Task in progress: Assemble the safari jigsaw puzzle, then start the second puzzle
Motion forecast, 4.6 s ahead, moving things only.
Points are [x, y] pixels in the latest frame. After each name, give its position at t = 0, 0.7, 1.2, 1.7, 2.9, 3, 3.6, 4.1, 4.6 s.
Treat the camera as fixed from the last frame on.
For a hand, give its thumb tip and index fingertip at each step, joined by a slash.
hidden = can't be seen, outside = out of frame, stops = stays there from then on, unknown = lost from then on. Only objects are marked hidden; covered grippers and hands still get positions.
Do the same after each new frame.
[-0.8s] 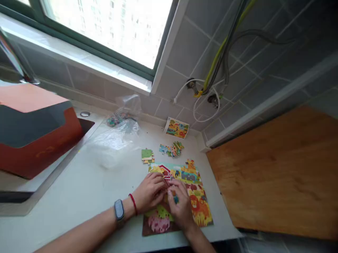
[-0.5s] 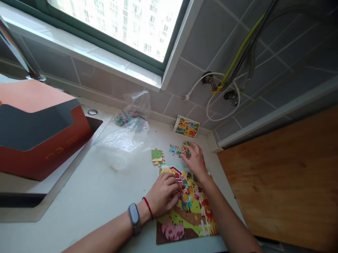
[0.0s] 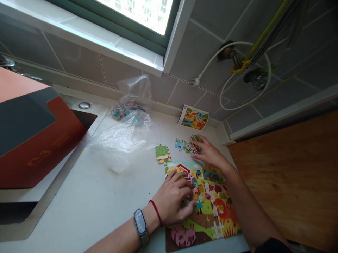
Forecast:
green treetop puzzle piece: [162, 152] [162, 152] [162, 152] [165, 155] [229, 164] [229, 163] [222, 162] [216, 169] [214, 169]
left hand: [194, 203]/[194, 199] [192, 200]/[194, 201] [192, 198]/[191, 200] [192, 197]/[190, 201] [200, 210]/[205, 205] [209, 204]/[215, 193] [213, 183]/[216, 171] [206, 190]/[209, 176] [204, 200]/[212, 187]
right hand: [193, 154]/[190, 141] [201, 150]/[195, 142] [164, 159]/[159, 146] [162, 166]/[162, 141] [234, 160]/[230, 155] [233, 161]/[229, 155] [228, 159]/[225, 157] [219, 163]/[217, 162] [216, 163]/[215, 162]

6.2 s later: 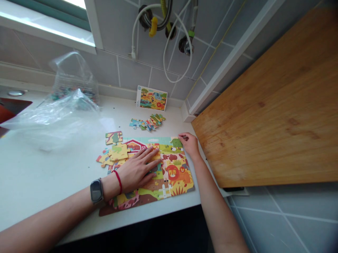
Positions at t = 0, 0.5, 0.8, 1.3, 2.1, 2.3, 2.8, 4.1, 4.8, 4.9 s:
teal and green puzzle piece: hidden hidden hidden hidden hidden hidden hidden [150, 132] [146, 119] [151, 123]
left hand: [155, 174]/[162, 161] [155, 174]/[162, 160] [155, 174]/[162, 161] [155, 174]/[162, 160] [156, 162]/[161, 151] [160, 130]/[159, 120] unknown
right hand: [179, 137]/[178, 136] [179, 137]/[178, 136] [178, 137]/[178, 136] [183, 133]/[182, 133] [186, 131]/[185, 131] [187, 130]/[186, 130] [188, 131]/[185, 131] [184, 132]/[180, 128] [182, 133]/[178, 128] [181, 133]/[178, 129]

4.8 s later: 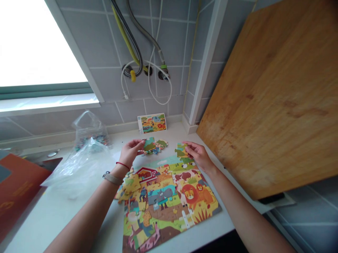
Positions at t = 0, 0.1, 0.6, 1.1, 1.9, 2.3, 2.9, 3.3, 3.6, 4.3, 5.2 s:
teal and green puzzle piece: [149, 144] [154, 146] [169, 158] [169, 158] [169, 159] [167, 190] [160, 217] [157, 225] [165, 215] [154, 227] [152, 235]
green and yellow puzzle piece: [182, 150] [181, 150] [180, 155] [180, 156] [182, 156] [179, 161] [173, 174] [172, 224] [173, 214] [169, 215] [169, 223]
left hand: [147, 141]/[143, 143] [151, 143]/[147, 145] [168, 154]/[161, 155] [167, 154]/[160, 155] [167, 157]/[159, 157] [164, 185]/[164, 181] [152, 209]/[155, 204] [159, 225]/[163, 219] [163, 230]/[165, 227] [158, 237]/[159, 216] [154, 246]/[155, 220]
right hand: [185, 147]/[181, 143] [184, 148]/[181, 144] [182, 152]/[178, 147] [182, 152]/[178, 147] [183, 151]/[180, 149] [179, 158]/[180, 158] [175, 172]/[173, 169] [175, 213]/[171, 212] [173, 218]/[167, 206] [173, 218]/[169, 205] [171, 223]/[167, 210]

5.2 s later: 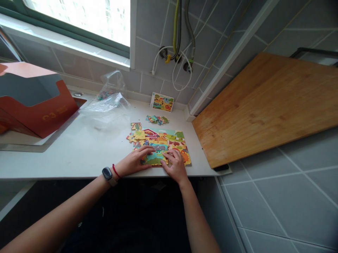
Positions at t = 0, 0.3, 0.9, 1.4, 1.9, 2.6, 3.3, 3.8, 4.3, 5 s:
yellow puzzle piece with a green plant: [140, 134] [140, 134] [140, 134] [140, 134] [140, 134] [140, 134] [140, 134] [140, 134] [140, 130] [138, 126]
orange and gray puzzle piece: hidden hidden [143, 157] [139, 160] [139, 159] [137, 158] [128, 156] [124, 150] hidden hidden
left hand: [151, 164]/[156, 153] [152, 164]/[156, 154] [140, 164]/[143, 154] [138, 166]/[141, 155] [133, 165]/[140, 159] [125, 161]/[136, 162] [127, 162]/[132, 151] [124, 154]/[131, 144] [140, 148]/[146, 137] [142, 150]/[145, 138]
right hand: [162, 160]/[161, 153] [162, 160]/[162, 155] [168, 156]/[165, 154] [154, 170]/[151, 161] [155, 167]/[151, 161] [154, 167]/[151, 161] [167, 162]/[164, 155] [158, 164]/[155, 160] stops

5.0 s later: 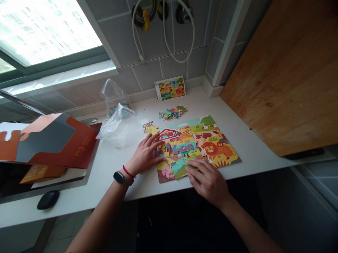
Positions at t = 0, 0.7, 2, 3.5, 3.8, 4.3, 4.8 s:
teal and green puzzle piece: [180, 169] [180, 168] [183, 165] [183, 164] stops
left hand: [165, 159]/[164, 143] [165, 159]/[159, 146] [169, 154]/[172, 153] [171, 157]/[177, 154] [171, 157]/[178, 154] [171, 158]/[178, 155] [170, 159]/[177, 158]
right hand: [191, 173]/[184, 169] [188, 174]/[182, 169] [191, 172]/[185, 166] [184, 171]/[183, 156] [184, 169]/[183, 155] [184, 169]/[182, 158] [182, 168]/[182, 158]

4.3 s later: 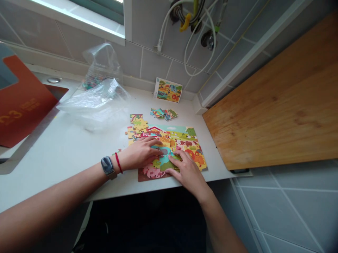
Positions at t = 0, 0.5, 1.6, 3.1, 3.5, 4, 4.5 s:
left hand: [158, 157]/[164, 155] [156, 157]/[163, 158] [158, 154]/[163, 155] [154, 153]/[161, 157] [154, 155]/[164, 157] [144, 131]/[143, 117] [143, 130]/[145, 116]
right hand: [167, 170]/[166, 159] [165, 168]/[166, 159] [171, 170]/[168, 159] [197, 152]/[193, 147] [197, 151]/[193, 145] [201, 150]/[198, 146] [193, 147]/[189, 143]

